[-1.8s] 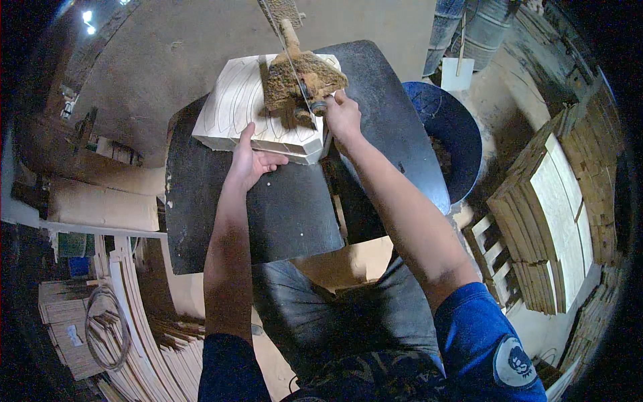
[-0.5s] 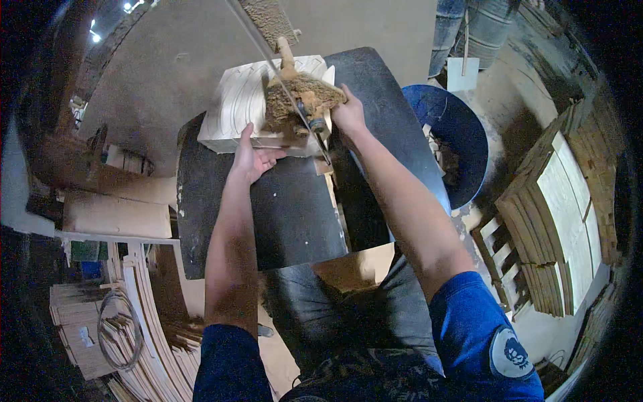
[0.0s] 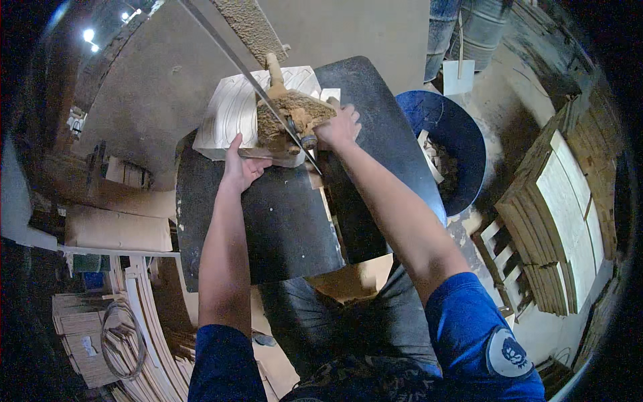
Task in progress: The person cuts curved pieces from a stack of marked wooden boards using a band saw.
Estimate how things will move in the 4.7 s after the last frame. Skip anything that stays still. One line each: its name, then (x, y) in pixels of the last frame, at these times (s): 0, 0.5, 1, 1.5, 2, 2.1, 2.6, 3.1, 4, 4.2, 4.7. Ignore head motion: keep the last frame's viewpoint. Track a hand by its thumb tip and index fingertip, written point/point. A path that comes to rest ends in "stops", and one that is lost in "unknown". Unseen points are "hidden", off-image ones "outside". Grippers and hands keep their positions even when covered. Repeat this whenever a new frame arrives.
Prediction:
stack of marked wooden boards: (255, 115) (253, 115) (253, 109) (263, 106) (231, 141) (222, 161) (234, 252) (304, 266) (329, 254) stops
small wooden offcut: (331, 99) (333, 101) (413, 122) hidden hidden hidden hidden hidden hidden hidden hidden
left hand: (238, 133)/(263, 147) (235, 131)/(258, 146) (241, 125)/(263, 136) (212, 120)/(204, 132) (194, 170)/(186, 174) (191, 199)/(183, 201) (206, 291)/(215, 284) (296, 322)/(300, 304) (310, 314)/(319, 300) (310, 317)/(316, 302) (305, 316)/(309, 302)
right hand: (314, 127)/(332, 102) (326, 128)/(329, 102) (321, 215)/(314, 201) (280, 162)/(296, 157) (280, 175)/(292, 159) (281, 186)/(290, 163) (295, 240)/(306, 236) (389, 203)/(386, 206) (426, 213)/(416, 222) (426, 214)/(415, 224) (424, 215)/(417, 232)

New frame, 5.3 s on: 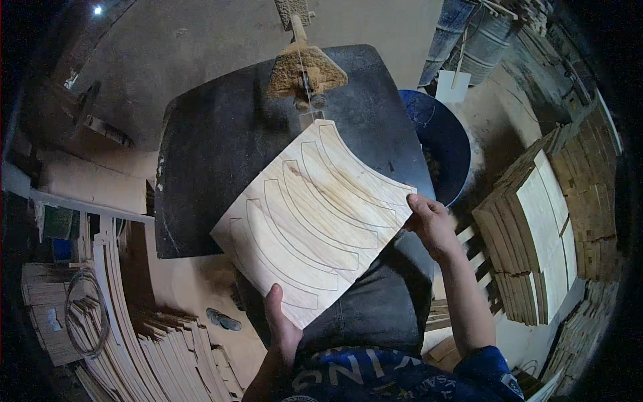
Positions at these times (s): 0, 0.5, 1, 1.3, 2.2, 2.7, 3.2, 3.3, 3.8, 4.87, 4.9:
stack of marked wooden boards: (309, 221) (308, 218) (306, 213) (305, 212) (302, 201) (299, 196) (297, 191) (297, 190) (299, 191) (297, 184) (297, 184)
left hand: (275, 285)/(281, 273) (271, 279)/(269, 264) (263, 273)/(266, 263) (259, 272)/(262, 260) (254, 260)/(246, 244) (252, 255)/(246, 244) (254, 247)/(258, 234) (257, 251)/(255, 237) (272, 263)/(253, 249) (256, 263)/(249, 249) (255, 262)/(248, 249)
right hand: (410, 194)/(400, 191) (408, 193)/(399, 189) (407, 191)/(395, 187) (406, 187)/(392, 189) (402, 183)/(392, 184) (399, 179)/(390, 178) (390, 168)/(386, 171) (384, 163)/(384, 167) (341, 152)/(340, 154) (340, 145)/(332, 149) (340, 145)/(332, 149)

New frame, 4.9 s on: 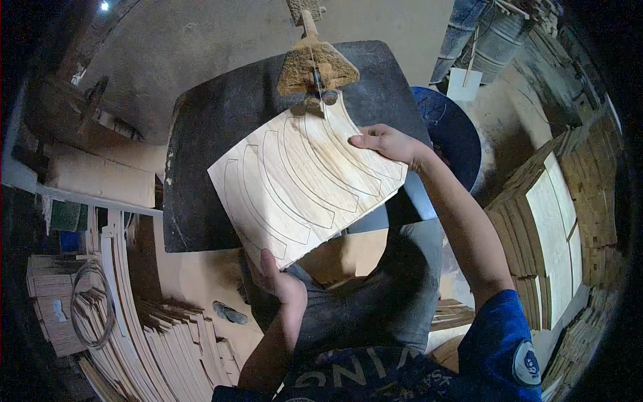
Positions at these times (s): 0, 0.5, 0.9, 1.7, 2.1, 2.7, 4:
stack of marked wooden boards: (305, 179) (301, 172) (298, 165) (295, 157) (295, 158) (293, 156) (292, 146)
left hand: (261, 255)/(255, 243) (250, 238)/(238, 232) (245, 228)/(232, 219) (236, 210)/(224, 203) (230, 209)/(226, 201) (240, 229)/(227, 224) (299, 171)/(318, 183)
right hand: (349, 140)/(341, 145) (345, 135)/(338, 141) (342, 131)/(336, 138) (341, 124)/(335, 132) (339, 125)/(335, 136) (339, 127)/(338, 133) (339, 120)/(339, 128)

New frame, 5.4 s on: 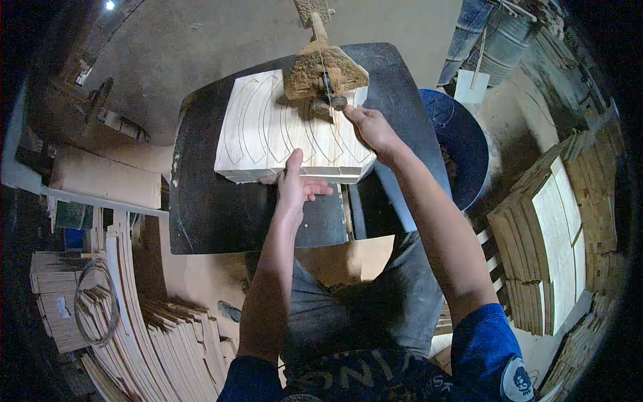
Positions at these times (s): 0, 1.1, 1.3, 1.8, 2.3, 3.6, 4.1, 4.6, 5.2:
stack of marked wooden boards: (291, 129) (293, 109) (295, 106) (297, 100) (299, 93) (279, 77) (264, 87) (251, 99) (223, 221)
curved wooden piece: hidden hidden hidden hidden hidden hidden (308, 68) (303, 84) (274, 190)
left hand: (296, 149)/(309, 163) (291, 125)/(303, 144) (291, 120)/(302, 140) (290, 109)/(307, 136) (290, 105)/(302, 124) (280, 86)/(296, 96) (224, 95)/(204, 105) (218, 108)/(205, 113) (204, 279)/(192, 279)
right hand: (345, 107)/(340, 119) (347, 96)/(345, 110) (347, 94)/(348, 111) (352, 94)/(353, 106) (352, 89)/(359, 103) (340, 81)/(339, 77) (302, 166)/(305, 159) (295, 163)/(313, 130) (311, 244)/(307, 199)

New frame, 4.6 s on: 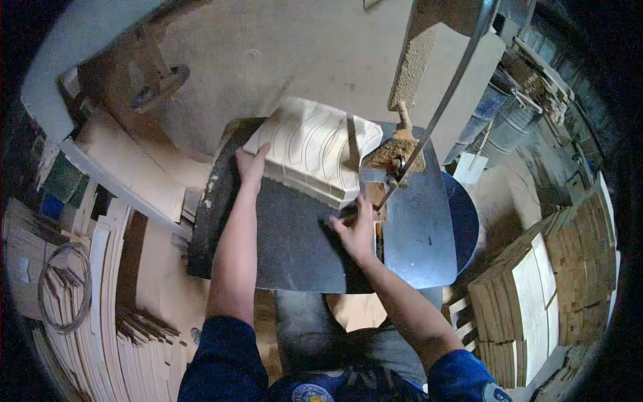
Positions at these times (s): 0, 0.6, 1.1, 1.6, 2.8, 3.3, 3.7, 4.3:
stack of marked wooden boards: (306, 149) (250, 256) (244, 254) (246, 251) (226, 233) (227, 225) (227, 222) (274, 261)
curved wooden piece: (362, 153) (332, 240) (337, 241) (346, 248) (489, 342) outside outside hidden
left hand: (268, 146)/(250, 145) (221, 308)/(202, 305) (193, 300)/(208, 297) (197, 302)/(206, 292) (184, 291)/(179, 256) (191, 281)/(180, 253) (190, 281)/(179, 254) (220, 283)/(221, 275)
right hand: (334, 219)/(358, 194) (341, 292)/(349, 253) (337, 295)/(347, 247) (371, 282)/(387, 245) (465, 349)/(494, 344) outside outside (467, 330)/(484, 315)

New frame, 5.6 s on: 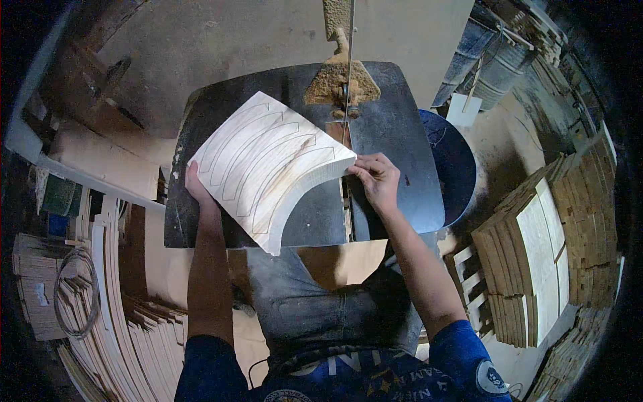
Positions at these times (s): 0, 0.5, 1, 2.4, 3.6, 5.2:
left hand: (193, 163)/(202, 154) (193, 162)/(208, 148) (186, 172)/(209, 158) (190, 178)/(205, 164) (193, 180)/(200, 172) (190, 186)/(200, 178)
right hand: (353, 168)/(356, 163) (352, 168)/(355, 162) (346, 180)/(347, 173) (354, 159)/(357, 155) (351, 152)/(356, 149) (349, 145)/(350, 139)

